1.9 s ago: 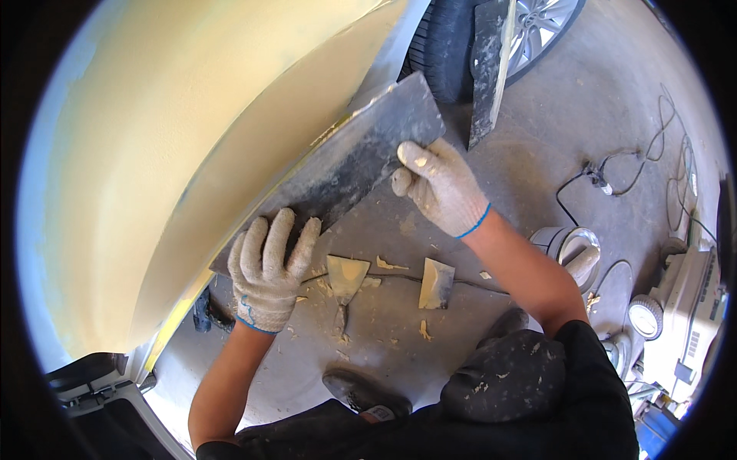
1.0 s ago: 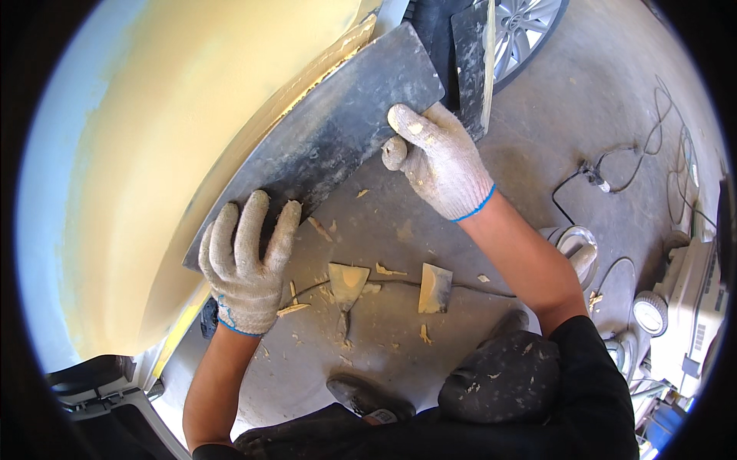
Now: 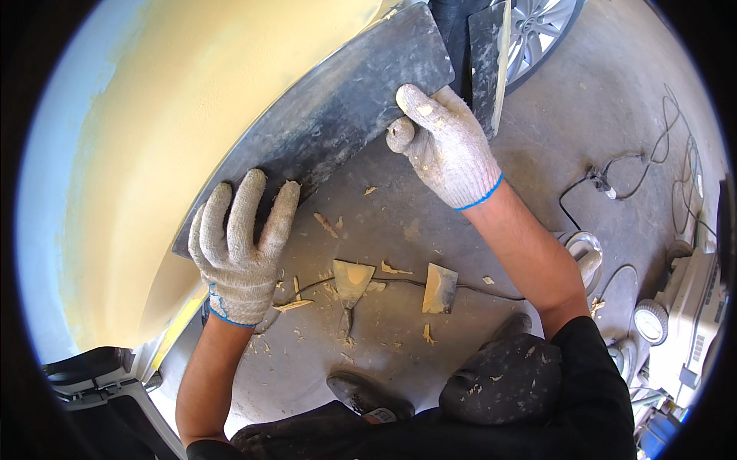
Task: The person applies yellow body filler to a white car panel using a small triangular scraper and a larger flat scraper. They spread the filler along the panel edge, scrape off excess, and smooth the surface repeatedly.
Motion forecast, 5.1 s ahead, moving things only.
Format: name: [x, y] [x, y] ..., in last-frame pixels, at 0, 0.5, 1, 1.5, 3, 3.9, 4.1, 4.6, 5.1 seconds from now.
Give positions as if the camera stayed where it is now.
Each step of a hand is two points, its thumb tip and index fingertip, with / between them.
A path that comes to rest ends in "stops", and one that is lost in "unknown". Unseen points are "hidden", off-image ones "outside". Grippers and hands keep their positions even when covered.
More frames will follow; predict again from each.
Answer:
long dark metal scraper: [319, 118] [317, 116] [319, 130] [319, 166] [333, 118] [324, 118] [313, 139] [314, 169] [337, 193]
left hand: [259, 220]/[290, 187] [264, 211]/[291, 183] [265, 215]/[292, 188] [285, 223]/[299, 204] [254, 221]/[292, 182] [257, 211]/[288, 178] [258, 214]/[292, 183] [283, 225]/[300, 206] [303, 254]/[319, 232]
right hand: [412, 92]/[400, 88] [412, 91]/[402, 87] [400, 104]/[392, 104] [373, 137]/[370, 139] [420, 89]/[405, 81] [417, 89]/[403, 84] [409, 103]/[400, 100] [380, 141]/[376, 141] [393, 173]/[389, 171]

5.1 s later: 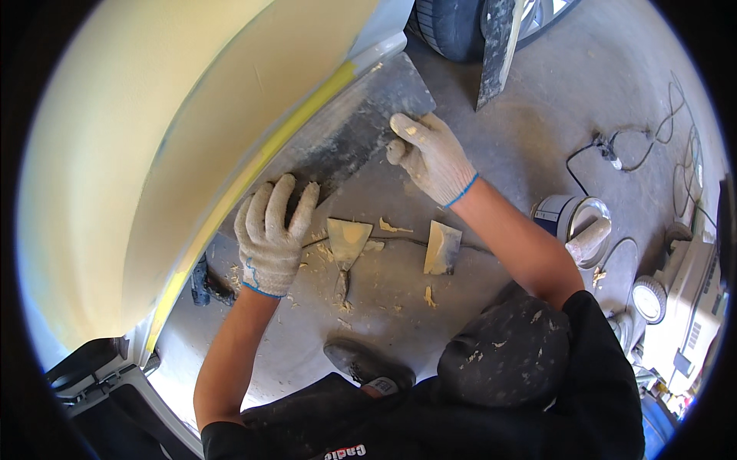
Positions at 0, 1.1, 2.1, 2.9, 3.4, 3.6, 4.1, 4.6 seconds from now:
long dark metal scraper: [332, 140] [355, 64] [318, 70] [306, 58] [300, 57] [297, 54] [310, 70] [308, 51]
left hand: [292, 212]/[311, 185] [273, 176]/[308, 141] [237, 189]/[270, 147] [223, 194]/[255, 147] [219, 189]/[248, 144] [219, 186]/[246, 142] [232, 195]/[259, 154] [221, 190]/[253, 139]
right hand: [397, 117]/[391, 116] [456, 44]/[438, 38] [414, 36]/[394, 30] [415, 29]/[394, 23] [409, 25]/[388, 21] [407, 24]/[384, 20] [411, 39]/[392, 35] [415, 24]/[393, 20]

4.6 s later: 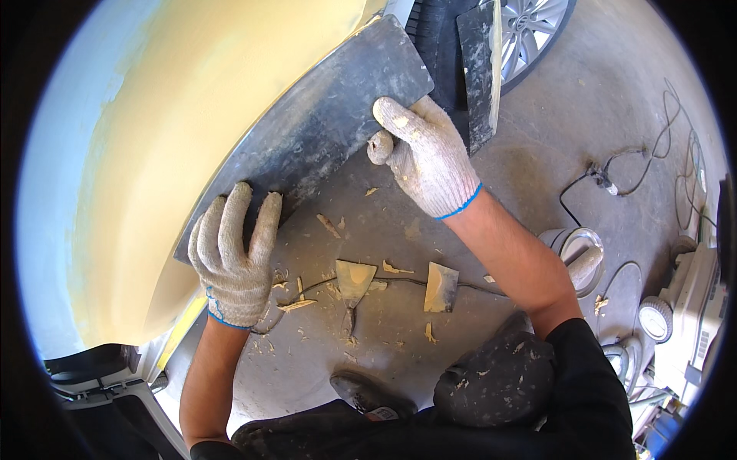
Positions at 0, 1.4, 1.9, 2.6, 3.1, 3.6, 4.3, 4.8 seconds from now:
long dark metal scraper: [309, 130] [303, 181] [326, 215] [399, 252] [401, 268] [389, 261] stops
left hand: [246, 231]/[271, 196] [278, 232]/[290, 211] [303, 273]/[313, 252] [364, 282]/[369, 260] [378, 297]/[377, 283] [389, 294]/[374, 295] stops
right hand: [386, 103]/[373, 97] [369, 143]/[369, 146] [384, 194]/[381, 192] [401, 260]/[409, 272] [459, 297]/[456, 304] [445, 285]/[445, 291] [440, 289]/[440, 293] [438, 290]/[441, 294]

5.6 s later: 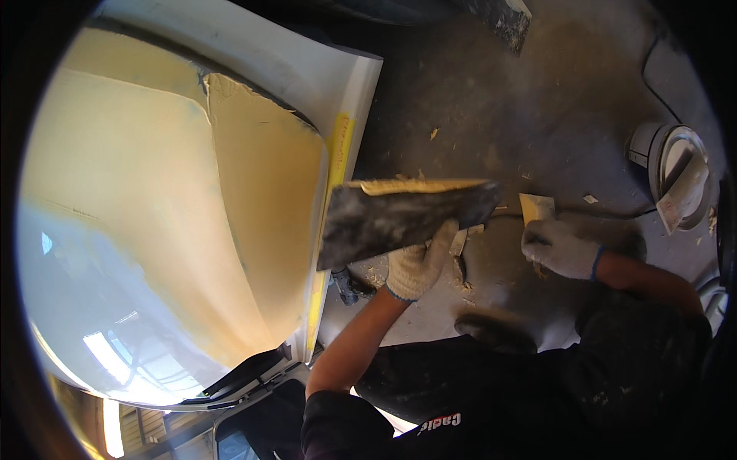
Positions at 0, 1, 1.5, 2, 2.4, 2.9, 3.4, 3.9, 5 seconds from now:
long dark metal scraper: [401, 219] [458, 239] [397, 252] [402, 250] [456, 262] [456, 246] [453, 150] [440, 30] [440, 30]
small rectangular scraper: [538, 212] [538, 212] [538, 212] [523, 195] [494, 189] [512, 137] [534, 99] [606, 120] outside
triangular putty knife: [459, 244] [459, 244] [459, 244] [459, 244] [459, 244] [459, 244] [459, 244] [459, 244] [480, 99]
left hand: [454, 229]/[455, 219] [470, 241]/[469, 228] [422, 250]/[415, 232] [416, 252]/[415, 231] [481, 254]/[480, 234] [465, 255]/[464, 238] [476, 163]/[466, 162] [455, 78]/[441, 72] [506, 188]/[496, 165]
right hand: [528, 249]/[530, 251] [651, 269]/[649, 265] [564, 219]/[566, 205] [542, 178]/[536, 171] [514, 167]/[509, 157] [527, 121]/[497, 110] [551, 64]/[506, 35] [623, 97]/[593, 73] [615, 39]/outside

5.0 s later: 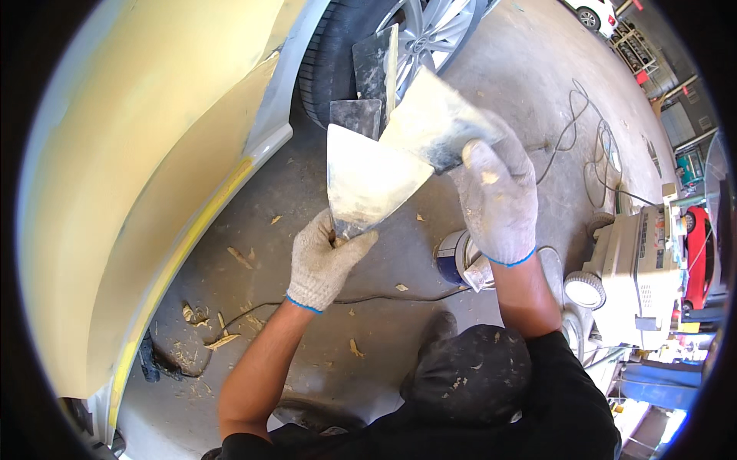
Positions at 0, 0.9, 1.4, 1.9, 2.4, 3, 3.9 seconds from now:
small rectangular scraper: [438, 121] [420, 179] [427, 149] [409, 166] [410, 179] [395, 204] [256, 186]
triangular putty knife: [366, 182] [350, 189] [344, 187] [355, 191] [339, 194] [346, 214] [245, 312]
left hand: [369, 238]/[361, 226] [364, 237]/[356, 231] [352, 234]/[344, 233] [365, 241]/[355, 238] [355, 247]/[349, 244] [355, 269]/[350, 261] [274, 355]/[260, 359]
right hand: [470, 147]/[456, 111] [434, 169]/[422, 154] [440, 156]/[429, 138] [434, 170]/[422, 154] [432, 171]/[418, 160] [399, 191]/[379, 180] [272, 173]/[256, 172]

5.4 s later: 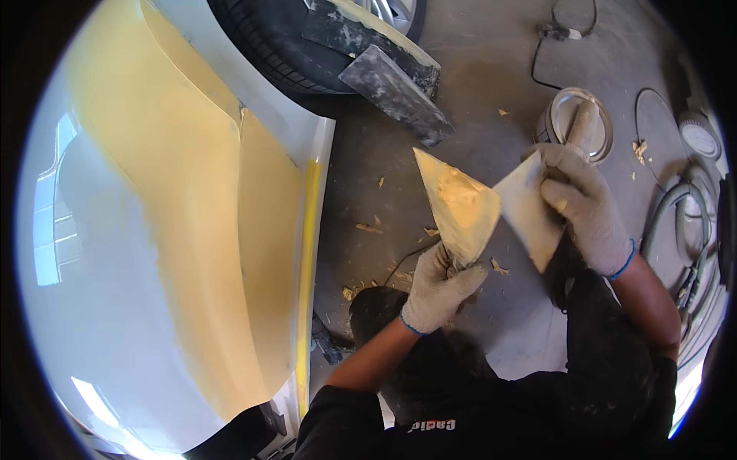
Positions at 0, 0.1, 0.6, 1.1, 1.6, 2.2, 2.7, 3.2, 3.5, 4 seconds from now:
small rectangular scraper: [533, 209] [540, 211] [553, 255] [310, 72] [299, 104] [276, 110] [274, 113] [276, 102] [288, 91] [384, 161]
triangular putty knife: [461, 207] [475, 217] [497, 213] [364, 238] [382, 256] [382, 253] [383, 254] [384, 253] [384, 255] [346, 232]
left hand: [488, 285]/[488, 265] [491, 278]/[488, 262] [502, 274]/[498, 269] [409, 275]/[411, 274] [412, 281]/[409, 277] [418, 282]/[417, 279] [419, 282]/[417, 278] [420, 281]/[418, 278] [421, 282]/[419, 279] [386, 261]/[374, 256]
right hand: [547, 180]/[526, 152] [557, 181]/[538, 154] [557, 228]/[532, 205] [330, 51]/[320, 17] [313, 88]/[307, 63] [289, 96]/[283, 75] [284, 99]/[281, 79] [286, 88]/[284, 67] [302, 76]/[298, 54] [390, 141]/[373, 123]

